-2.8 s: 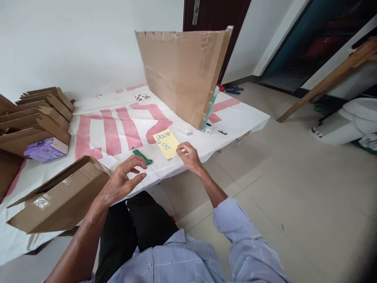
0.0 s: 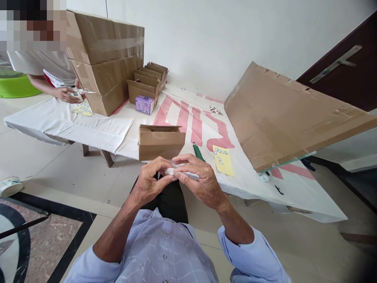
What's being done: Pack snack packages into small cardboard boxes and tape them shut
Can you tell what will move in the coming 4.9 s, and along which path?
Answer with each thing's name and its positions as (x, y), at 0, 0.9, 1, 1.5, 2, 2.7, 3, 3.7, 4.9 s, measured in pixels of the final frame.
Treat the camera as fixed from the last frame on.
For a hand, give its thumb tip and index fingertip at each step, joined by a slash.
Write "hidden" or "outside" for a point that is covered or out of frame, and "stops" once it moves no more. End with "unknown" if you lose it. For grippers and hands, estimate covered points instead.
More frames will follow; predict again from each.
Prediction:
crumpled ball of clear tape: (171, 171) (168, 160) (169, 160) (173, 161) (178, 172) (187, 174) (192, 172) hidden (242, 159)
left hand: (178, 174)/(173, 172) (169, 162)/(169, 155) (169, 160)/(167, 153) (171, 158)/(168, 154) (178, 161)/(180, 165) (186, 162)/(185, 172) (191, 170)/(187, 177) (144, 129)/(143, 131) (151, 142)/(151, 126)
right hand: (175, 172)/(170, 174) (176, 166)/(174, 163) (167, 176)/(167, 170) (174, 176)/(168, 181) (178, 178)/(179, 189) (182, 177)/(188, 174) (187, 174)/(192, 177) (243, 157)/(242, 163) (172, 149)/(171, 154)

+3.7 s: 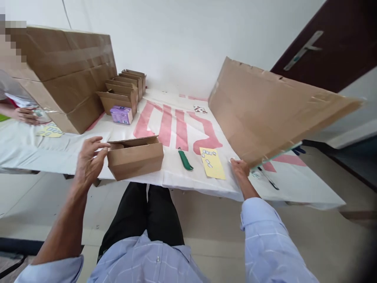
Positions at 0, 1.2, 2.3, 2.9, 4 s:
small brown cardboard box: (135, 157) (134, 153) (138, 154) (137, 156) (150, 146)
teal and pink soft package: hidden (134, 158) (132, 162) (132, 144) (144, 194)
left hand: (109, 147)/(111, 148) (121, 159)/(122, 140) (123, 181)/(111, 145) (125, 174)/(118, 144) (127, 204)/(132, 177)
right hand: (230, 155)/(230, 162) (146, 164)/(147, 170) (143, 164)/(132, 156) (142, 152)/(132, 137) (148, 179)/(145, 168)

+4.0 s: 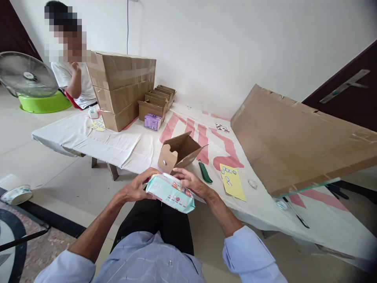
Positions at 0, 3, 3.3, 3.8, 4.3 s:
teal and pink soft package: (170, 193) (143, 160) (140, 154) stops
left hand: (158, 197)/(163, 176) (135, 166)/(133, 156) (134, 158)/(131, 148) (175, 173)/(165, 149) (180, 167)/(173, 146)

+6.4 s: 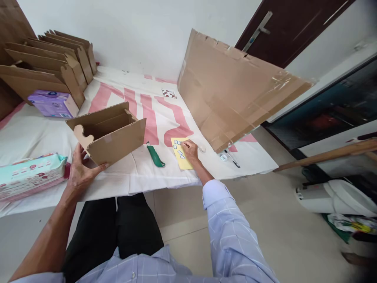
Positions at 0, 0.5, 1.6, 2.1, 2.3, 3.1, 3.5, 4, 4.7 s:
small brown cardboard box: (108, 135) (108, 134) (111, 140) (106, 145) (116, 147) (117, 152) (117, 146) (78, 133) outside
teal and pink soft package: (31, 176) (31, 176) (31, 176) (31, 176) (31, 176) (31, 176) (31, 176) (44, 168) (58, 144)
left hand: (112, 163)/(89, 139) (113, 163)/(88, 139) (101, 165)/(96, 147) (87, 170)/(95, 150) (93, 174)/(94, 150) (92, 179)/(93, 151) (64, 181)/(68, 174) (27, 189)/(10, 161) (34, 161)/(39, 143)
right hand: (181, 144)/(180, 146) (178, 145)/(177, 147) (179, 146)/(179, 148) (178, 144)/(178, 147) (178, 141)/(177, 143) (132, 168)/(138, 147) (132, 162)/(140, 141) unknown

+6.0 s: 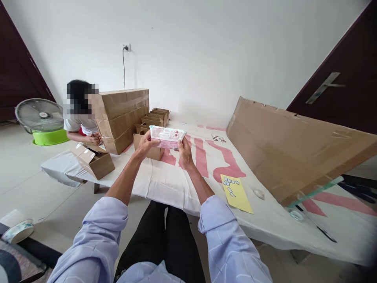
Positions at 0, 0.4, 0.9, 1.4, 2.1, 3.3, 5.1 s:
teal and pink soft package: (167, 137) (166, 135) (152, 167) (147, 166) (151, 159) (144, 154) (142, 149)
left hand: (161, 142)/(160, 131) (159, 140)/(158, 131) (145, 173)/(145, 161) (141, 176)/(144, 162) (145, 162)/(152, 154) (143, 160)/(138, 151) (75, 147)/(69, 149)
right hand: (178, 139)/(175, 133) (176, 140)/(175, 131) (157, 177)/(160, 163) (157, 179)/(150, 168) (158, 155)/(159, 151) (149, 161)/(151, 153) (205, 190)/(204, 185)

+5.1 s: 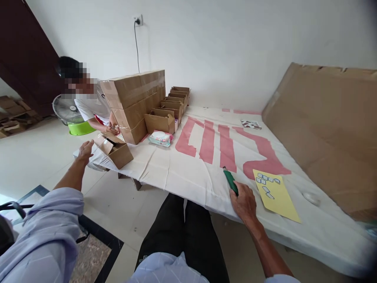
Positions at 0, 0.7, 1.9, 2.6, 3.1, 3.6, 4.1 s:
small brown cardboard box: (114, 150) (130, 154) (182, 170) (184, 173) stops
strip of clear tape: hidden hidden (185, 171) (195, 149) (207, 130) (219, 147) (248, 185)
left hand: (95, 139)/(92, 141) (114, 148)/(112, 148) (169, 165)/(169, 162) (169, 173)/(171, 160) (169, 175)/(173, 169) (186, 162)/(188, 154) (229, 195)/(222, 199)
right hand: (232, 188)/(231, 181) (232, 188)/(232, 181) (185, 173)/(181, 173) (192, 137)/(195, 143) (204, 116)/(209, 123) (221, 138)/(220, 143) (258, 180)/(249, 182)

